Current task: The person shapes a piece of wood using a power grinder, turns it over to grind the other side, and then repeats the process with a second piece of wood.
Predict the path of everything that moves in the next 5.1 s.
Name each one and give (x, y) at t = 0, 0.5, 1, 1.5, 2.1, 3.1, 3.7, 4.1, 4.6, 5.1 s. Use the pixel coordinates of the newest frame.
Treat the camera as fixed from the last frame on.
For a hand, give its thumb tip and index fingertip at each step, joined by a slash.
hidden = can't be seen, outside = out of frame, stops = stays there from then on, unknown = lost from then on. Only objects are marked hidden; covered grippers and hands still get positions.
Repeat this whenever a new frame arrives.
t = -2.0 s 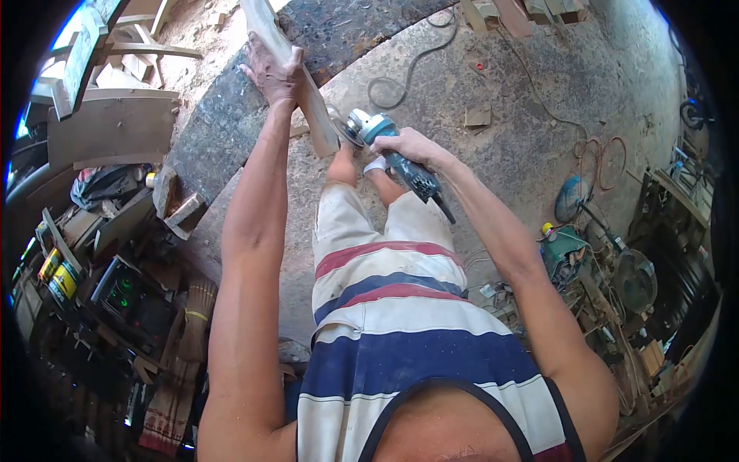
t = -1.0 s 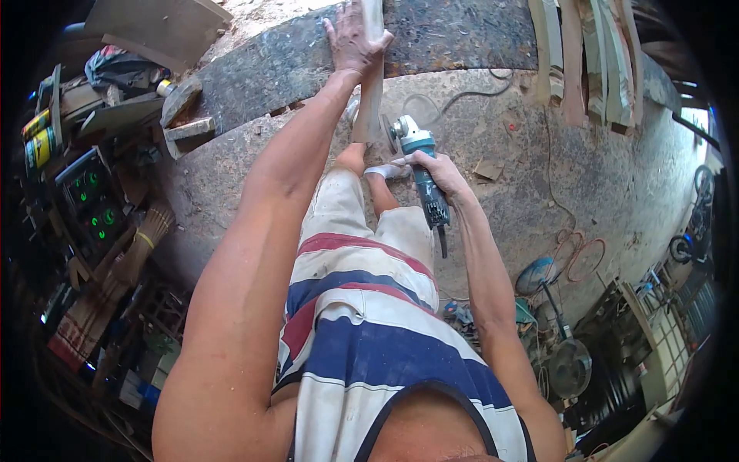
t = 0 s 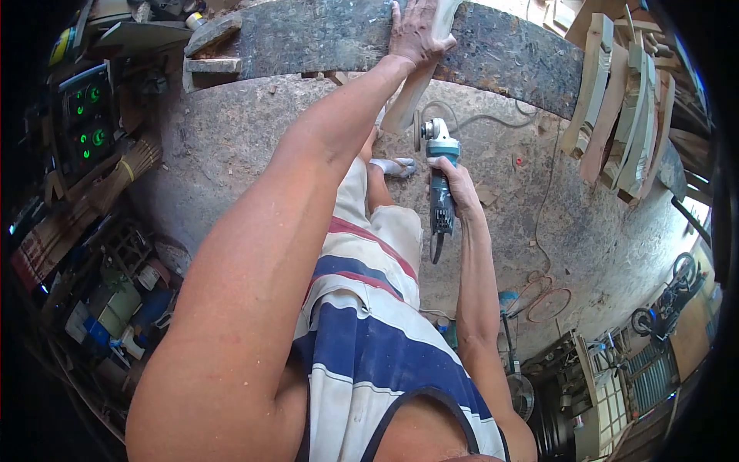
teal angle grinder: (441, 173) (442, 167) (439, 173) (475, 216) (473, 188) (364, 21) (360, 25) (349, 21) (397, 20) (398, 18)
curved pale wood piece: (430, 49) (430, 53) (431, 44) (427, 50) (366, 25) (362, 14) stops
left hand: (450, 38)/outside (451, 38)/outside (454, 42)/outside (419, 131)/(400, 93) (285, 73)/(289, 53) (282, 52)/(286, 29) (282, 54)/(286, 30) (285, 58)/(288, 33) (283, 52)/(287, 28) (283, 50)/(286, 28)
right hand: (434, 162)/(433, 174) (436, 154)/(428, 166) (433, 161)/(426, 170) (472, 204)/(466, 214) (461, 179)/(463, 187) (345, 54)/(394, 34) (338, 59)/(396, 43) (325, 56)/(385, 35) (373, 52)/(424, 28) (373, 49)/(428, 34)

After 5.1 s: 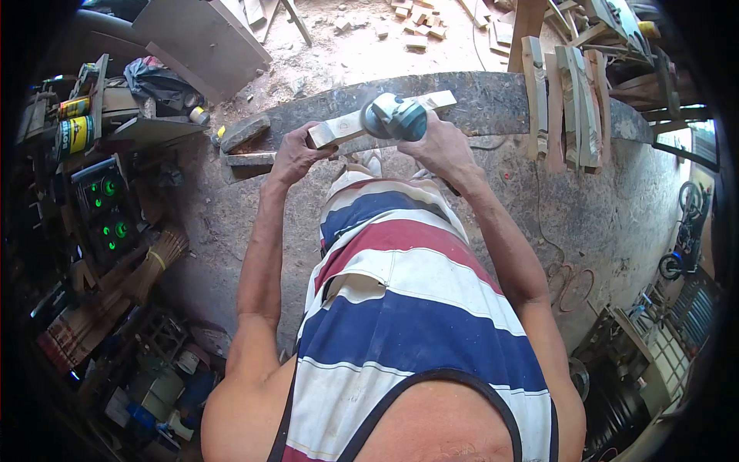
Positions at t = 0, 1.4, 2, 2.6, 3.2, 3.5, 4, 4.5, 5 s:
teal angle grinder: (406, 121) (389, 122) (461, 121) (435, 126) (416, 124) (419, 122) (419, 124) (432, 123) (429, 123)
left hand: (336, 150)/(331, 133) (338, 153)/(333, 132) (317, 138)/(323, 138) (339, 140)/(336, 117) stops
right hand: (400, 146)/(423, 125) (383, 146)/(406, 131) (448, 131)/(459, 131) (425, 146)/(443, 137) (407, 147)/(428, 132) (411, 146)/(432, 131) (409, 147)/(433, 132) (424, 143)/(446, 135) (420, 144)/(442, 131)

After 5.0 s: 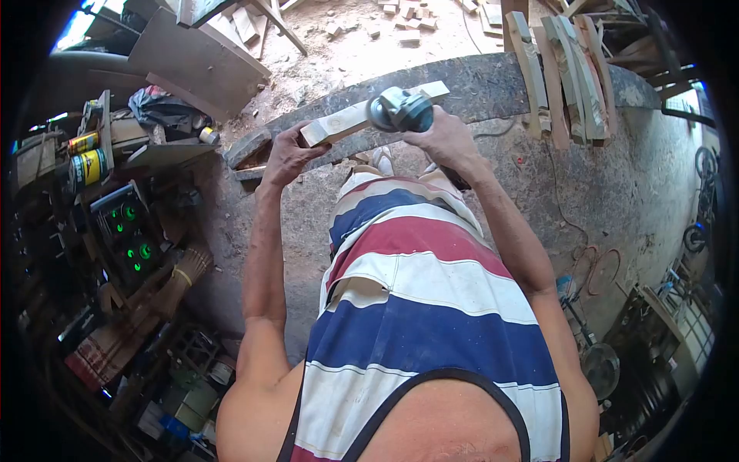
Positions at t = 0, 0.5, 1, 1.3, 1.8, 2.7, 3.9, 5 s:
teal angle grinder: (413, 115) (384, 120) (403, 112) (422, 111) (383, 120) (414, 108) (411, 109) (453, 103)
left hand: (329, 150)/(324, 127) (329, 152)/(324, 126) (330, 146)/(324, 123) (330, 147)/(323, 123) (332, 149)/(325, 126) (331, 151)/(326, 128) (332, 152)/(327, 129) (314, 142)/(318, 138)
right hand: (405, 138)/(429, 122) (378, 146)/(402, 124) (395, 136)/(415, 113) (413, 135)/(439, 118) (378, 148)/(398, 125) (406, 131)/(426, 112) (403, 131)/(421, 113) (442, 117)/(457, 113)

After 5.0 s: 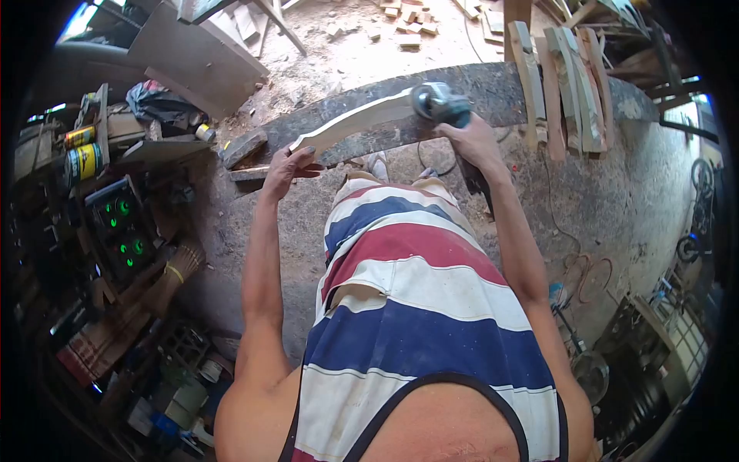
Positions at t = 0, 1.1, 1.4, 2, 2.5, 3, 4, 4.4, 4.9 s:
teal angle grinder: (451, 113) (500, 193) (494, 222) (446, 230) (423, 194) (423, 201) (422, 212) (419, 218) (418, 220)
curved pale wood piece: (364, 117) (358, 111) (373, 114) (413, 134) stops
left hand: (311, 147)/(314, 143) (336, 113)/(350, 135) (347, 97)/(344, 119) (443, 110)/(427, 74) stops
right hand: (440, 127)/(455, 123) (488, 190)/(492, 193) (483, 220)/(486, 224) (443, 221)/(438, 227) (420, 186)/(415, 195) (419, 192)/(415, 201) (417, 206)/(415, 216) (414, 209)/(412, 218) (413, 212)/(410, 220)

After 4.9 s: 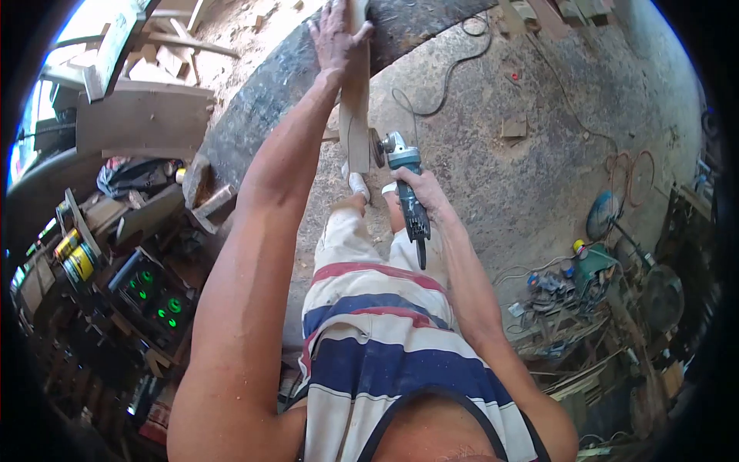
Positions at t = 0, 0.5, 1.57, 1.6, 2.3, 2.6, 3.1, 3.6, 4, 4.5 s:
teal angle grinder: (408, 180) (405, 173) (410, 161) (409, 157) (406, 167) (410, 172) (405, 167) (409, 176) (401, 152) (410, 173)
right hand: (396, 173)/(398, 184) (394, 165)/(396, 181) (400, 151)/(400, 167) (399, 147)/(397, 163) (395, 159)/(396, 172) (399, 166)/(403, 177) (394, 159)/(397, 169) (398, 164)/(398, 177) (391, 138)/(388, 152) (398, 163)/(404, 179)

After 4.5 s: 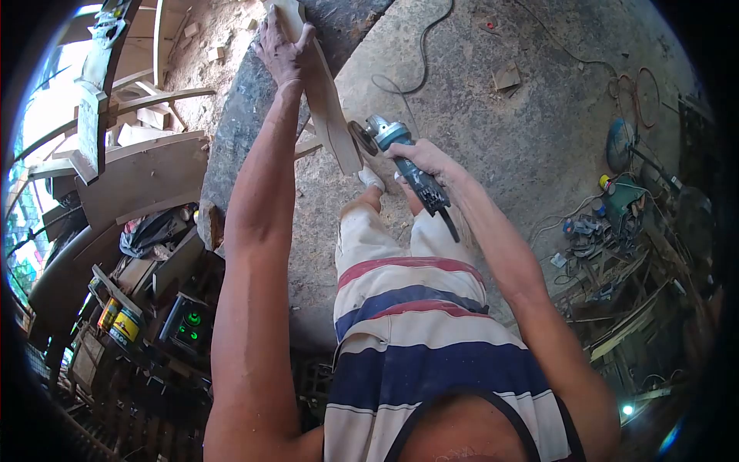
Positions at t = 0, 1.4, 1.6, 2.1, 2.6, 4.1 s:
teal angle grinder: (404, 159) (458, 172) (478, 185) (419, 131) (247, 163) (211, 187)
curved pale wood piece: (320, 85) (307, 67) (282, 64) (248, 149) (227, 181) (214, 183)
left hand: (316, 25)/(271, 9) (311, 5)/outside (311, 67)/(247, 55) (233, 218)/(247, 201) (223, 244)/(214, 223) (215, 240)/(200, 219)
right hand: (389, 153)/(400, 167) (446, 165)/(449, 174) (467, 178)/(468, 186) (392, 133)/(409, 133) (257, 205)/(274, 174) (218, 228)/(240, 178)

